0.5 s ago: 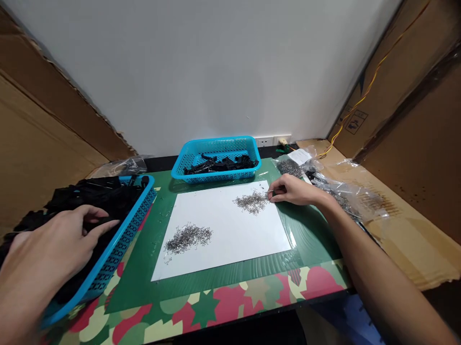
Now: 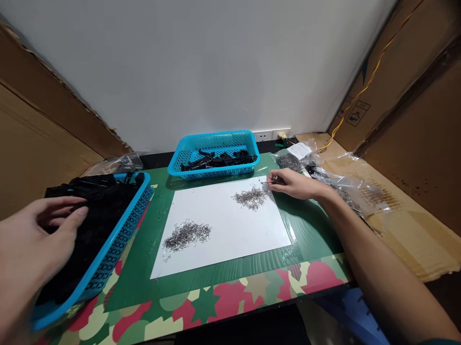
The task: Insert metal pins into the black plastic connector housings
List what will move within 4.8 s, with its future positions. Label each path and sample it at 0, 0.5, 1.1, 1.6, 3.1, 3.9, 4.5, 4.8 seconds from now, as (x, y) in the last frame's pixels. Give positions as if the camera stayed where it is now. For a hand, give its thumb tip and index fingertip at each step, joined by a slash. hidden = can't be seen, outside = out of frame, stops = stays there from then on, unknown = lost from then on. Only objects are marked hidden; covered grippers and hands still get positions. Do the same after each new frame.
black plastic connector housing: hidden (106, 217) (198, 237) (197, 237) (200, 234) (222, 238) (228, 240) (228, 239)
right hand: (269, 187)/(272, 189) (250, 189)/(249, 187) (220, 218)/(223, 215) (218, 229)/(217, 226) (223, 219)/(228, 223) (235, 221)/(239, 226) (238, 226)/(243, 233) (238, 229)/(240, 235)

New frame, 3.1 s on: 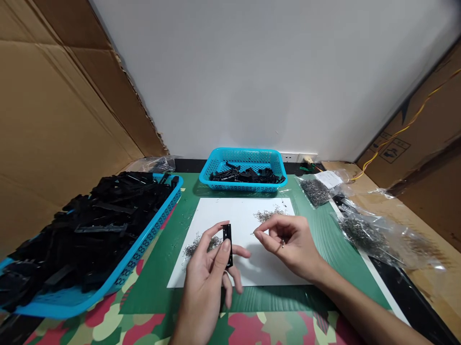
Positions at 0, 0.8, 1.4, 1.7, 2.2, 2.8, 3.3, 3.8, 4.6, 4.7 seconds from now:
black plastic connector housing: (228, 245) (247, 254) (251, 257) (251, 257) (252, 255) (252, 255) (252, 254) (217, 243) (210, 247) (210, 246)
thin metal pin tool: (281, 241) (278, 242) (272, 237) (268, 234) (263, 231) (264, 225) (265, 227) hidden hidden hidden
left hand: (234, 237)/(228, 223) (247, 263)/(253, 246) (246, 267)/(257, 247) (245, 267)/(257, 249) (241, 268)/(256, 252) (251, 265)/(256, 251) (250, 264)/(256, 253) (219, 257)/(218, 250) (214, 265)/(220, 266) (214, 264)/(220, 264)
right hand: (256, 235)/(257, 239) (262, 239)/(265, 245) (262, 244)/(266, 253) (261, 247)/(263, 255) (268, 231)/(259, 234) (256, 231)/(262, 234) (257, 234)/(262, 240) (266, 217)/(260, 219) (239, 242)/(240, 246) (240, 244)/(240, 249)

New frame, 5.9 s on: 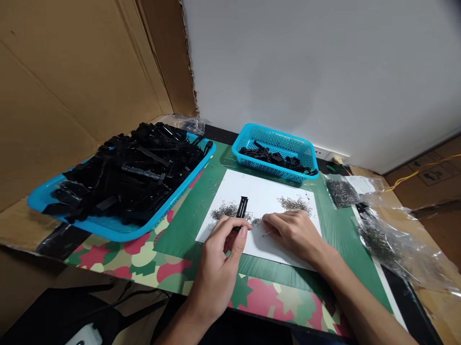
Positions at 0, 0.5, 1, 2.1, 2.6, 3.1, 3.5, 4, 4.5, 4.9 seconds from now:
black plastic connector housing: (241, 212) (247, 215) (247, 213) (255, 218) (256, 220) (259, 225) (266, 229) (263, 234) (258, 238) (257, 239)
thin metal pin tool: (267, 234) (269, 269) (272, 253) (280, 257) (274, 260) (277, 250) (283, 243) (278, 228) (274, 214) (272, 218)
left hand: (246, 228)/(251, 226) (252, 231)/(258, 235) (250, 230)/(253, 239) (245, 241)/(246, 213) (246, 241)/(249, 213) (244, 237)/(253, 217) (260, 242)/(261, 226) (254, 243)/(257, 241) (255, 244)/(258, 247) (256, 242)/(258, 246)
right hand: (269, 221)/(269, 228) (279, 257)/(258, 243) (262, 240)/(254, 233) (270, 235)/(260, 235) (267, 239)/(256, 240) (264, 238)/(257, 237) (276, 232)/(265, 238) (284, 217)/(266, 214) (263, 226)/(261, 222) (263, 227)/(261, 234)

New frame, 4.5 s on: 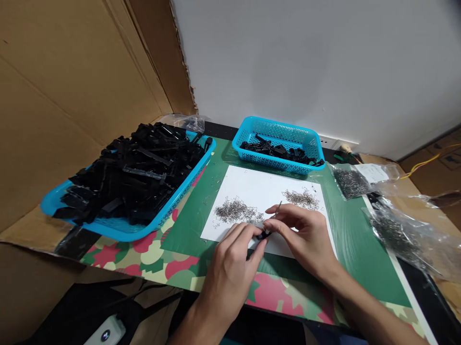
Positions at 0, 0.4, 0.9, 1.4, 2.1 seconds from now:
black plastic connector housing: (262, 234) (261, 235) (262, 237) (259, 243) (261, 214)
thin metal pin tool: (278, 209) (276, 213) (277, 210) (274, 221) hidden
left hand: (260, 239)/(263, 243) (261, 238)/(263, 242) (261, 239)/(264, 243) (258, 241)/(267, 246) (257, 229)/(257, 228)
right hand: (267, 222)/(265, 217) (267, 222)/(265, 229) (266, 222)/(265, 220) (266, 229)/(262, 236) (308, 184)/(306, 191)

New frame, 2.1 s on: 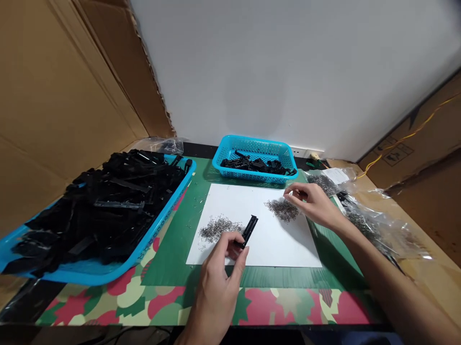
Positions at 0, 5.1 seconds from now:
left hand: (245, 246)/(245, 245) (298, 333)/(290, 275)
right hand: (287, 195)/(287, 202) (305, 221)/(308, 223)

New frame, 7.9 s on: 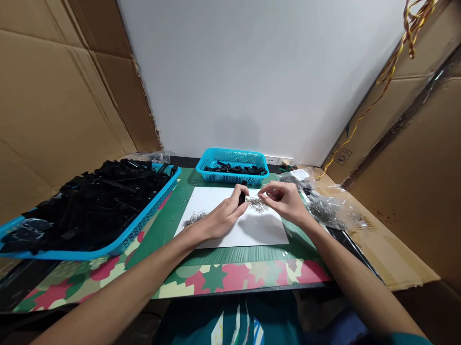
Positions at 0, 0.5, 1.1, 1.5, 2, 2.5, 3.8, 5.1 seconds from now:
black plastic connector housing: (241, 199) (245, 200) (241, 230) (239, 229) (238, 231) (238, 228) (240, 227) (211, 217)
left hand: (249, 202)/(251, 196) (247, 206)/(248, 204) (246, 237)/(249, 234) (243, 236)/(246, 236) (244, 236)/(245, 240) (243, 235)/(246, 239) (242, 236)/(246, 237) (214, 228)/(218, 218)
right hand: (259, 195)/(260, 199) (264, 196)/(266, 199) (249, 219)/(250, 224) (247, 220)/(247, 224) (245, 221)/(247, 226) (250, 219)/(246, 222) (242, 211)/(246, 217) (228, 222)/(229, 225)

